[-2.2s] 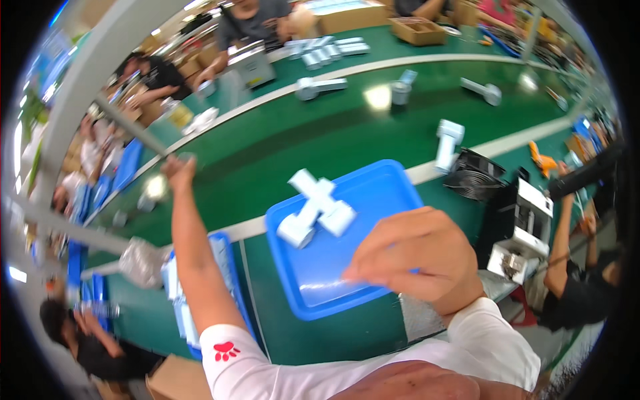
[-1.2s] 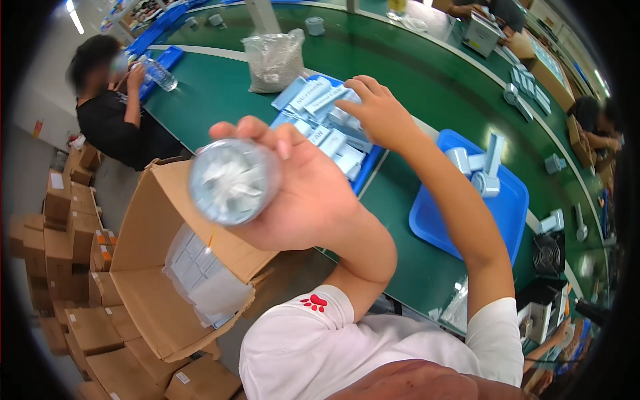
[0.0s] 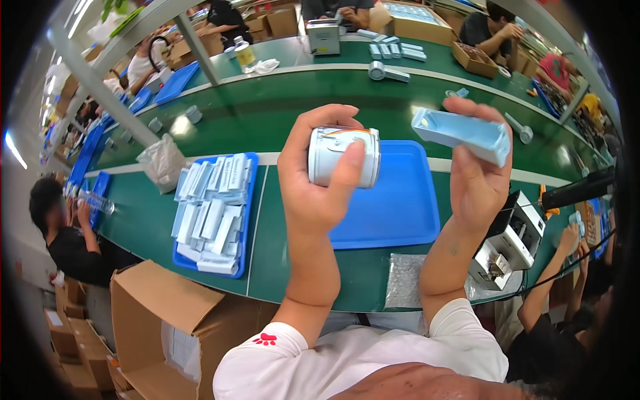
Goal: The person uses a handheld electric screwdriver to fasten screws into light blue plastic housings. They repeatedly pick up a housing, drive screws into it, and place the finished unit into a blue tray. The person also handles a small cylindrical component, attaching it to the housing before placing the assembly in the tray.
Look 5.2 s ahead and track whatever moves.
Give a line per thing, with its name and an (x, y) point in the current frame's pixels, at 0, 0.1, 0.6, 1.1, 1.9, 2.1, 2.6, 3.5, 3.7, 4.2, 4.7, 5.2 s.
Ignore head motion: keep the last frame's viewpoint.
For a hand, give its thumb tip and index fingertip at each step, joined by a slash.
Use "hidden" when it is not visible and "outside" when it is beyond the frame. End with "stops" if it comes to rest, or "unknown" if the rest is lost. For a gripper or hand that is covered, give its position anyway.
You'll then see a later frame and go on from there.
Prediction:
light blue cylindrical fan head: (344, 157) (359, 156) (362, 162) (366, 156) (354, 146) (352, 143) (355, 140) hidden hidden hidden (394, 180) (394, 180)
light blue plastic handle housing: (462, 135) (476, 149) (484, 164) (475, 160) (450, 160) (444, 161) (441, 147) hidden hidden hidden hidden (395, 199)
left hand: (355, 143)/(344, 108) (386, 145)/(376, 115) (404, 155)/(395, 122) (416, 196)/(395, 118) (408, 180)/(393, 101) (407, 163)/(390, 96) (405, 168)/(395, 100) (400, 130)/(395, 106) (400, 133)/(397, 111) (431, 161)/(431, 134) (451, 282)/(470, 227) (450, 323)/(471, 285)
right hand: (467, 145)/(482, 98) (473, 171)/(506, 118) (478, 194)/(506, 134) (467, 184)/(494, 114) (426, 177)/(466, 127) (418, 176)/(459, 127) (416, 163)/(453, 114) (396, 146)/(389, 117) (396, 147)/(391, 123) (407, 171)/(409, 155) (420, 217)/(424, 212) (538, 222)/(539, 220)

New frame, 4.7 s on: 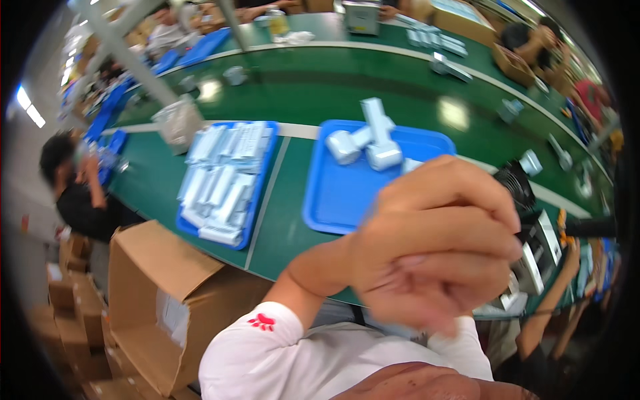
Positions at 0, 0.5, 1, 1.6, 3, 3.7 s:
left hand: (471, 307)/(505, 246) (462, 362)/(492, 314) (428, 384)/(507, 303) (419, 386)/(506, 305) (486, 342)/(511, 316) (166, 231)/(184, 223)
right hand: (446, 219)/(450, 215) (553, 248)/(555, 246) (552, 241)/(555, 239) (430, 200)/(438, 192) (393, 291)/(418, 283) (473, 232)/(473, 228)

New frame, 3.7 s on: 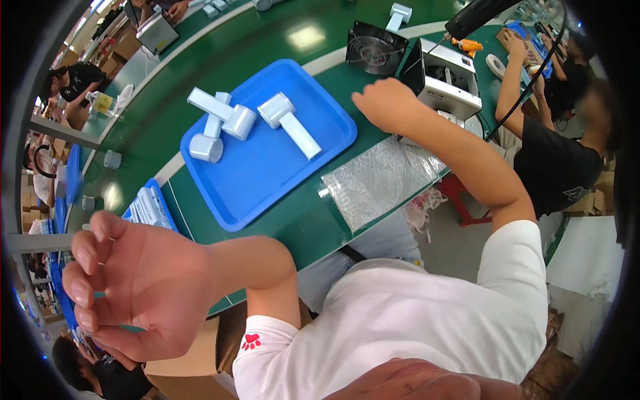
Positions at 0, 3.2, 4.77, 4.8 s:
left hand: (103, 338)/(85, 323) (139, 355)/(133, 335) (347, 256)/(362, 208) (353, 259)/(368, 212)
right hand: (369, 110)/(368, 107) (541, 226)/(545, 224) (419, 309)/(422, 333) (432, 302)/(438, 324)

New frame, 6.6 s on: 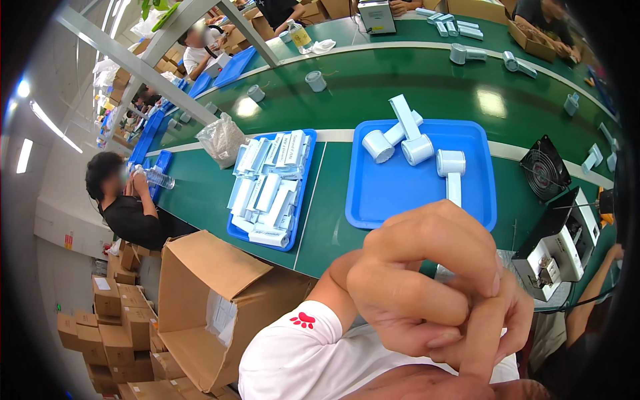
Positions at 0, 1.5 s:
left hand: (456, 336)/(458, 319) (497, 242)/(508, 218)
right hand: (489, 360)/(472, 387) (559, 288)/(561, 255)

